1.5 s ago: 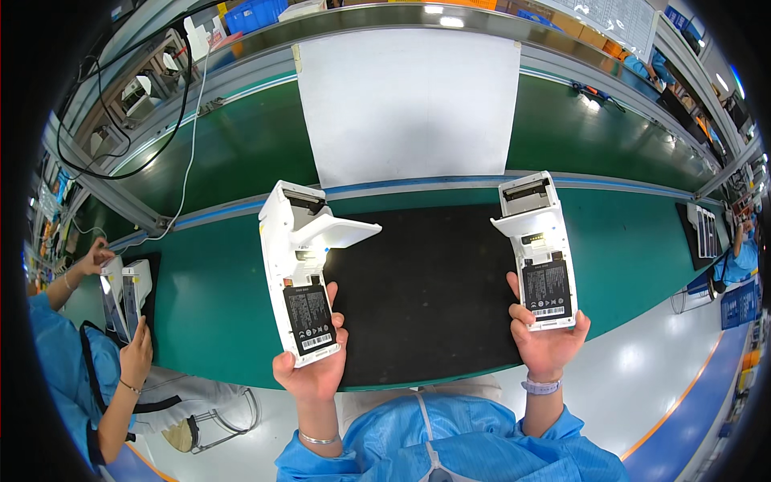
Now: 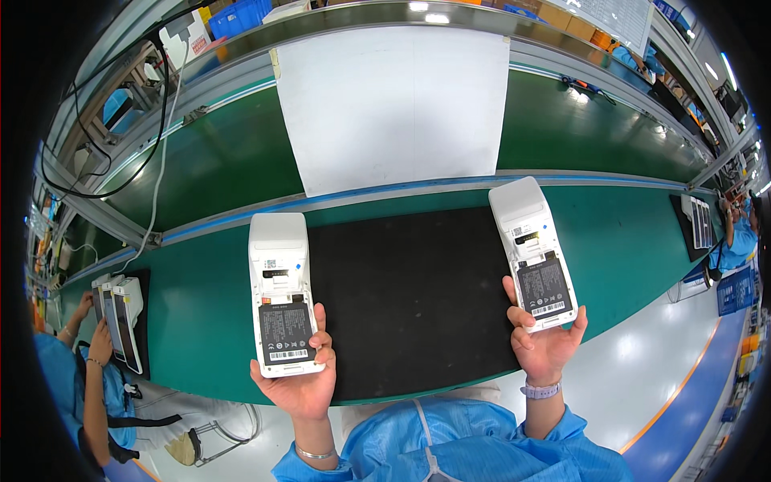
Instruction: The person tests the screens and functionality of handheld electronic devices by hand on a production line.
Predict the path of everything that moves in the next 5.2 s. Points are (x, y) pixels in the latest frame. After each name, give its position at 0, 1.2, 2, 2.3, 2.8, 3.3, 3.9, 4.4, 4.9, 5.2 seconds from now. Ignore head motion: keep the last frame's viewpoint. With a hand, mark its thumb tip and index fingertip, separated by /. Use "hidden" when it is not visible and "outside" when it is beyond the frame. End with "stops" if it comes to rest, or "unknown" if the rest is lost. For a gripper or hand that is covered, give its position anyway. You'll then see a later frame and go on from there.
white handheld payment terminal: (283, 295) (290, 295) (300, 290) stops
left hand: (250, 358)/(275, 302) (258, 367)/(287, 302) (276, 372)/(300, 302) (280, 373)/(302, 303) unknown
right hand: (586, 302)/(543, 263) (576, 310)/(544, 268) (570, 312)/(529, 276) stops

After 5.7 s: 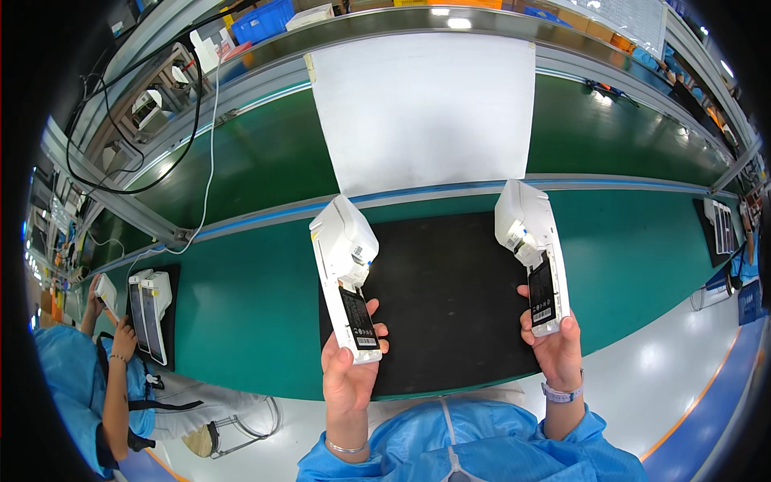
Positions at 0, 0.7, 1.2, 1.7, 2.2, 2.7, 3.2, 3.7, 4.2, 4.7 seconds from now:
white handheld payment terminal: (346, 278) (370, 277) (371, 277) (372, 277) (371, 277) (381, 275) (431, 293) (425, 291) stops
white handheld payment terminal: (534, 257) (537, 256) (538, 256) (539, 256) (538, 257) (534, 259) (521, 258) (498, 288) (488, 290) (489, 291)
left hand: (341, 348)/(359, 301) (364, 350)/(372, 299) (366, 351)/(374, 301) (369, 351)/(379, 304) (369, 350)/(376, 302) (393, 352)/(378, 305) (455, 354)/(389, 313) (458, 353)/(392, 316) (438, 345)/(386, 310) (446, 359)/(388, 309)
right hand: (569, 315)/(544, 278) (565, 317)/(547, 273) (565, 317)/(548, 274) (561, 320)/(550, 273) (556, 323)/(552, 272) (552, 323)/(548, 273) (529, 334)/(554, 273) (481, 354)/(547, 289) (506, 338)/(537, 287) (476, 359)/(547, 288)

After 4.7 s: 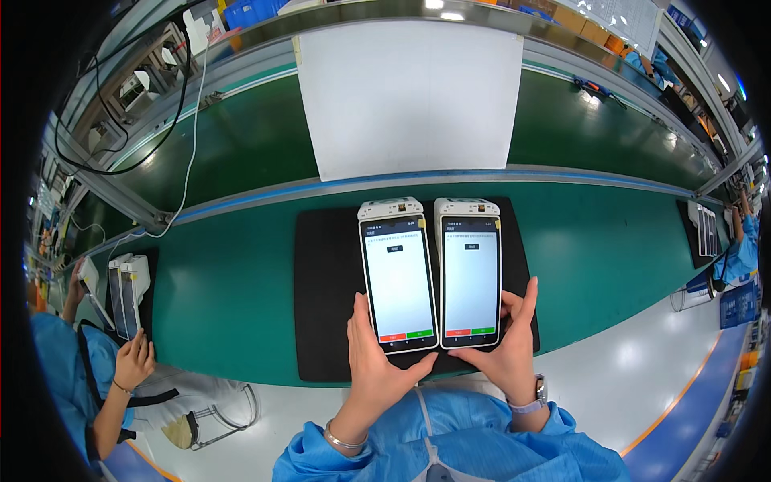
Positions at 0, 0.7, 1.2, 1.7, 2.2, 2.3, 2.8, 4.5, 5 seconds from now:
white handheld payment terminal: (398, 277) (401, 276) (387, 257) (382, 238) (399, 275) stops
left hand: (422, 350)/(360, 294) (422, 351)/(355, 288) (428, 349)/(354, 291) (420, 343)/(356, 292) (418, 261)/(419, 236) (421, 254)/(421, 228) (372, 273)/(368, 247) (425, 351)/(425, 325) (426, 353)/(424, 326)
right hand: (455, 351)/(531, 276) (449, 249)/(514, 201) (387, 254)/(434, 194) (381, 249)/(419, 191) (466, 252)/(456, 232) (455, 251)/(444, 232) (504, 259)/(495, 241) (488, 337)/(473, 322) (488, 330)/(472, 312)

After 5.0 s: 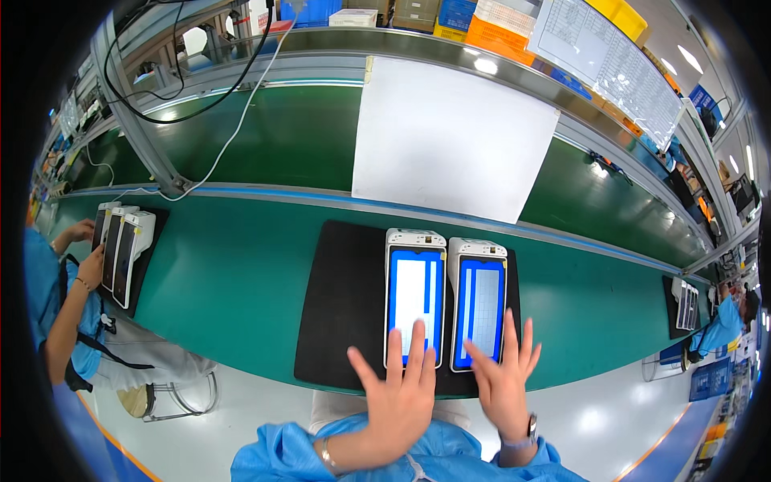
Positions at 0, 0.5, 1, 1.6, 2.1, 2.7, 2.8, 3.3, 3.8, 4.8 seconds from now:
left hand: (420, 376)/(424, 351) (411, 293)/(413, 266) (400, 356)/(408, 325) (387, 393)/(396, 368) (411, 347)/(422, 321) (406, 388)/(397, 366) (412, 399)/(410, 383) (414, 389)/(418, 374) (413, 381)/(417, 366) (416, 382)/(418, 367)
right hand: (479, 364)/(468, 346) (488, 291)/(482, 272) (486, 331)/(477, 316) unknown

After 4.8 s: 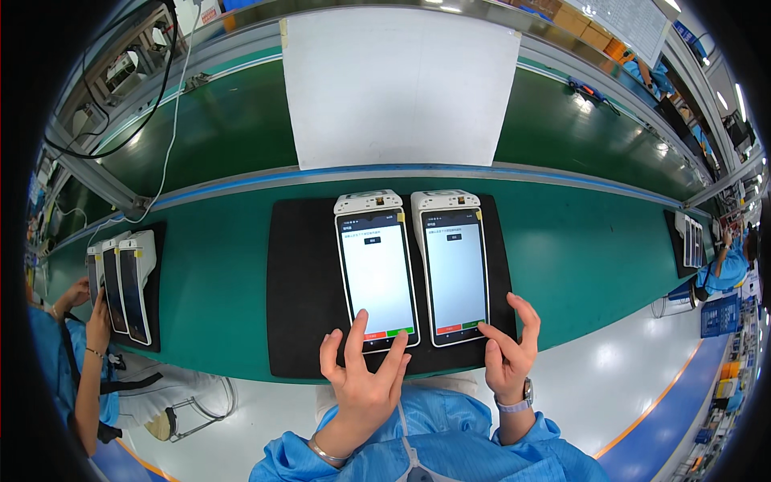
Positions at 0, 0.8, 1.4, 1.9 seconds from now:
white handheld payment terminal: (377, 271) (427, 261) (572, 223) (630, 209)
white handheld payment terminal: (453, 269) (494, 256) (604, 221) (649, 220)
black rectangular mat: (328, 286) (385, 276) (541, 241) (614, 214)
left hand: (400, 359)/(399, 342) (318, 293)/(312, 279) (271, 342)/(241, 326) (186, 359)/(173, 358)
right hand: (489, 341)/(483, 326) (423, 381)/(406, 359) (513, 286)/(510, 257) (588, 225)/(591, 211)

